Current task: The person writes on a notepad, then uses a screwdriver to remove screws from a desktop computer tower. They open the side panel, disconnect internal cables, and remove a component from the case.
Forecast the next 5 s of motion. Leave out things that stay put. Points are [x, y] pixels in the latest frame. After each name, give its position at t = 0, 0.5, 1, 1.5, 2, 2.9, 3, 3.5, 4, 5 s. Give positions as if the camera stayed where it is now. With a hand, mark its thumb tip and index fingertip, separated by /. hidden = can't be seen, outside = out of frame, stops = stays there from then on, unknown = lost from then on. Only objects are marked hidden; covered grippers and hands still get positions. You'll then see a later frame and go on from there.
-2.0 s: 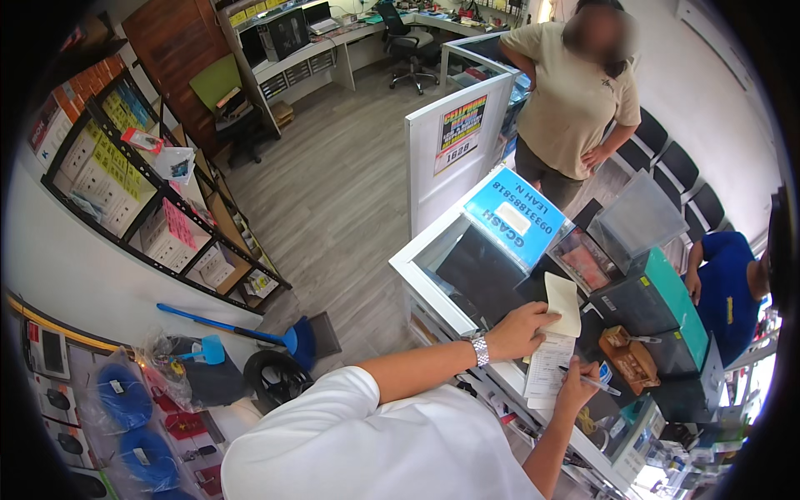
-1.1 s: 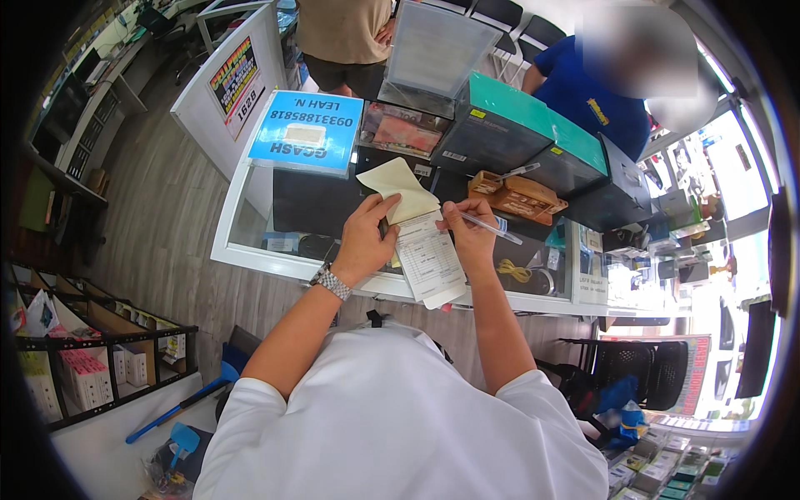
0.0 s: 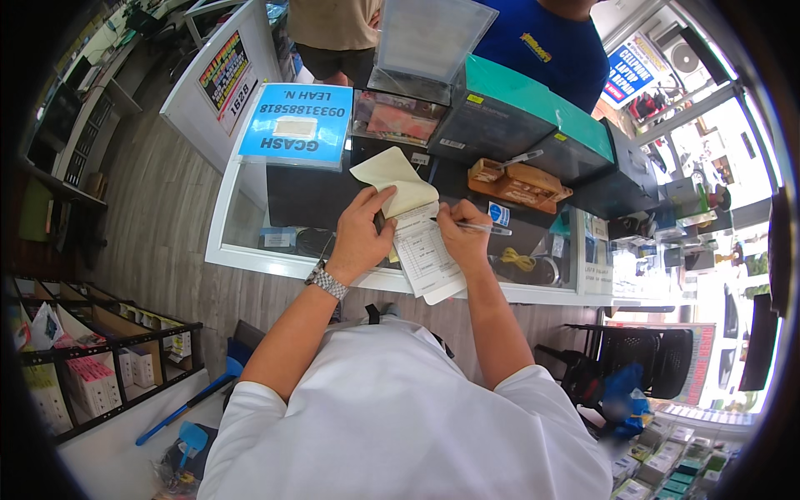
clear ballpoint pen: [481, 227] [479, 259] [378, 302] [381, 297] [386, 300] [422, 315] [464, 284] [487, 226] [475, 227] [480, 226]
left hand: [392, 223]/[394, 190] [402, 234]/[408, 195] [409, 232]/[410, 197] [407, 238]/[410, 199] [414, 239]/[415, 202] [409, 242]/[413, 215] [406, 236]/[411, 210] [392, 226]/[403, 200] stops
right hand: [442, 206]/[452, 225] [423, 219]/[435, 208] [347, 300]/[359, 277] [346, 301]/[363, 278] [351, 302]/[369, 283] [384, 301]/[399, 284] [460, 254]/[440, 238] [441, 205]/[455, 221] [438, 210]/[450, 225] [445, 209]/[455, 224]

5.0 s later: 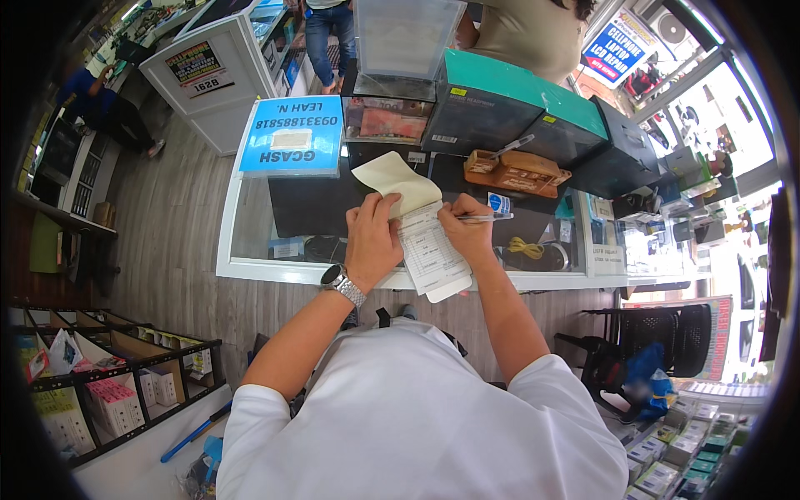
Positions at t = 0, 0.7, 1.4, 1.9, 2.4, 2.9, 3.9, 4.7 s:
clear ballpoint pen: [481, 217] [482, 218] [487, 218] [488, 217] [463, 250] [434, 287] [460, 240] [480, 230]
white receipt slip: [431, 250] [431, 250] [431, 250] [431, 249] [430, 247] [428, 244] [433, 233] [436, 219]
left hand: [393, 225]/[399, 197] [393, 224]/[399, 197] [393, 224]/[399, 197] [393, 224]/[399, 196] [394, 237]/[399, 194] [390, 227]/[396, 194] [413, 242]/[400, 194] [407, 234]/[402, 199]
right hand: [445, 204]/[457, 218] [447, 204]/[458, 218] [450, 203]/[461, 218] [451, 202]/[462, 218] [448, 255]/[449, 240] [452, 287]/[437, 260] [468, 243]/[457, 225] [466, 235]/[470, 226]

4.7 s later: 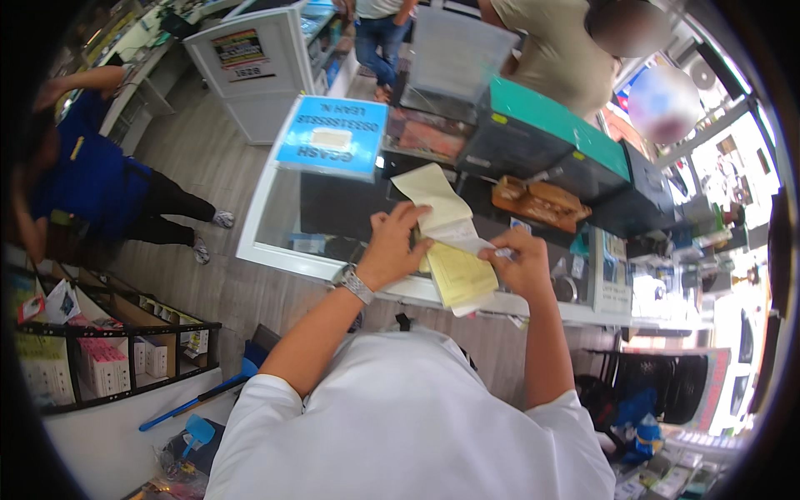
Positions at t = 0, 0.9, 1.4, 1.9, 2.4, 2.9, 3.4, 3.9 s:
clear ballpoint pen: [500, 252] [494, 241] [591, 213] [333, 242] [208, 97] [161, 75] [262, 131] [456, 281]
receipt pad: [448, 237] [447, 229] [446, 229] [445, 219] [448, 228] stops
white receipt slip: [459, 236] [465, 229] [531, 185] [320, 212] stops
yellow receipt copy: [461, 275] [459, 268] [457, 259] [459, 251] [459, 257] [459, 258] [458, 257] [449, 253]
right hand: [485, 255]/[491, 247] [490, 240]/[496, 238] [562, 199]/[565, 200] [350, 241]/[340, 231] [232, 84]/[215, 51] [189, 58]/[172, 33] [315, 107]/[285, 95] [470, 289]/[458, 257]

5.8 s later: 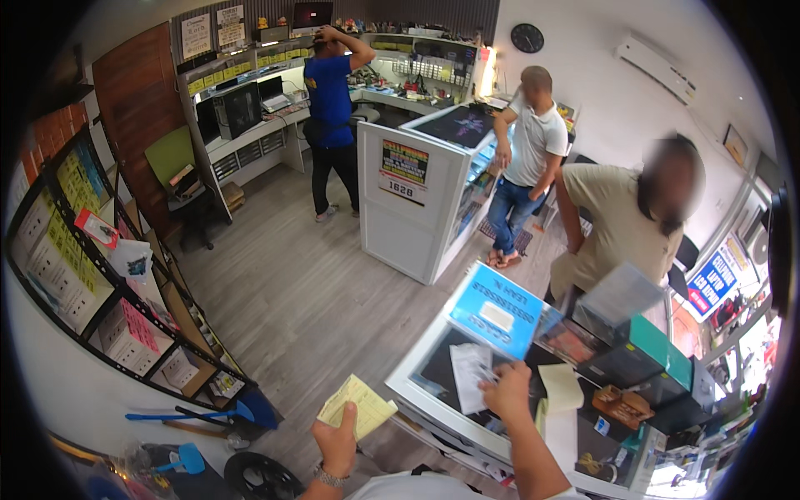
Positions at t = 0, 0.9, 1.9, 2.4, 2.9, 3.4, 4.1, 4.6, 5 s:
clear ballpoint pen: [488, 375] hidden [392, 111] [343, 103] [352, 78] [366, 81] hidden hidden [384, 87]
white receipt slip: [471, 376] [368, 126] hidden hidden hidden hidden hidden hidden hidden
yellow receipt copy: [356, 407] [236, 243] [277, 124] [312, 103] [315, 84] [326, 81] stops
left hand: [353, 407]/[349, 401] [233, 237]/[232, 239] [276, 121]/[276, 124] [310, 101]/[308, 101] [314, 84]/[312, 84] [335, 84]/[325, 83] [329, 87]/[321, 82] stops
right hand: [482, 387]/[496, 377] [370, 132]/[379, 134] [391, 109]/[397, 108] [339, 104]/[342, 103] [350, 80]/[355, 78] [364, 83]/[367, 85] [377, 88]/[386, 89] [387, 89]/[394, 89] [384, 88]/[386, 88]

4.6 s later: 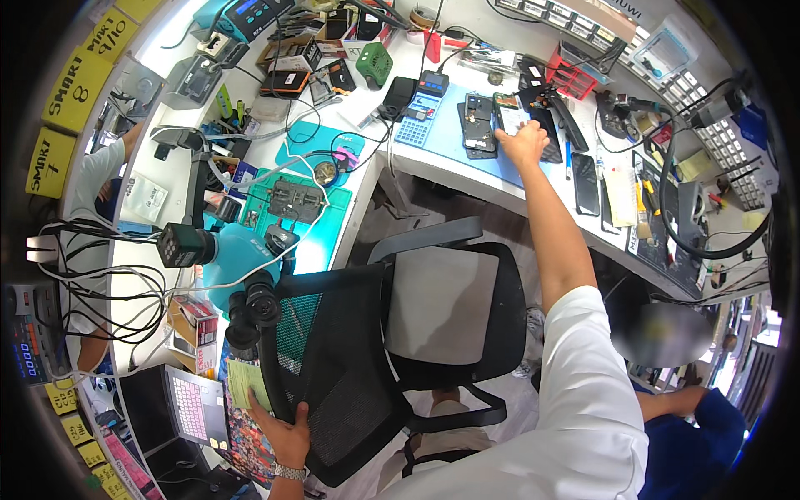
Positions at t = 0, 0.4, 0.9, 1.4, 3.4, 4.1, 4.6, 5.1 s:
clear ballpoint pen: hidden [477, 110] [470, 108] [502, 101] hidden outside [590, 472] [651, 450]
yellow receipt copy: [248, 386] [247, 384] [249, 382] [250, 382] [250, 385] outside [569, 493] [644, 454]
black office chair with gray cushion: [400, 337] [398, 332] [397, 332] [396, 335] [390, 384] [381, 497] [442, 413] [425, 349]
left hand: [305, 407]/[249, 389] [306, 408]/[250, 391] [306, 409]/[251, 389] [306, 408]/[251, 387] [298, 384]/[254, 369] outside [450, 454]/[445, 432] [452, 411]/[435, 402]
right hand: [497, 135]/[527, 127] [481, 121]/[485, 116] [475, 121]/[476, 118] [481, 117]/[484, 113] [631, 384]/[636, 372] outside [572, 473]/[571, 468] [639, 448]/[638, 446]

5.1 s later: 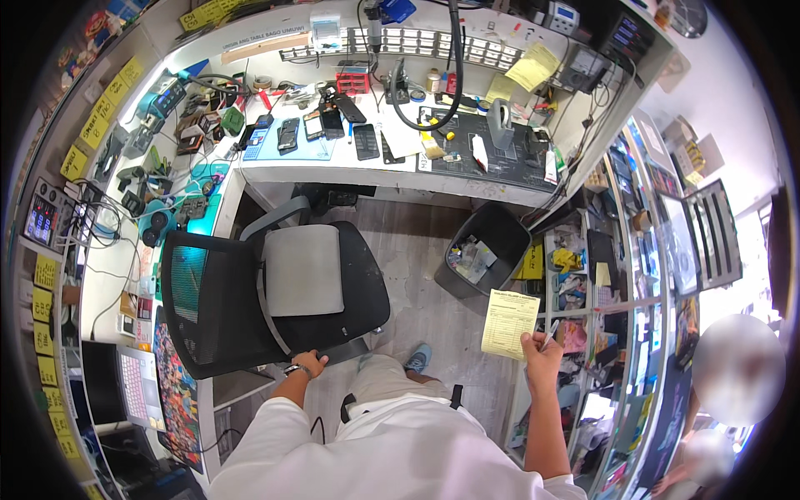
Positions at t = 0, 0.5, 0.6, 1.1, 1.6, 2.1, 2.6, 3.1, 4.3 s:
clear ballpoint pen: [549, 335] [495, 242] [479, 216] hidden hidden hidden hidden hidden hidden
yellow receipt copy: [510, 325] [446, 238] [432, 218] [340, 157] [310, 138] [304, 138] stops
black office chair with gray cushion: [281, 294] [283, 307] [282, 306] [286, 330] [303, 381] [310, 391] [305, 387] [304, 342] [340, 329]
left hand: [327, 358]/[316, 356] [325, 392]/[317, 385] [325, 393]/[319, 385] [360, 399]/[354, 394] [406, 379]/[402, 385] [406, 346]/[405, 359] [386, 344]/[384, 357] [362, 330]/[353, 340] [414, 322]/[403, 338]
right hand: [524, 335]/[526, 336] [470, 250]/[473, 254] [456, 228]/[458, 234] [357, 155]/[360, 161] [322, 135]/[325, 139] [321, 135]/[327, 124] [331, 164]/[327, 163] [413, 229]/[420, 228] [554, 126]/[554, 126]

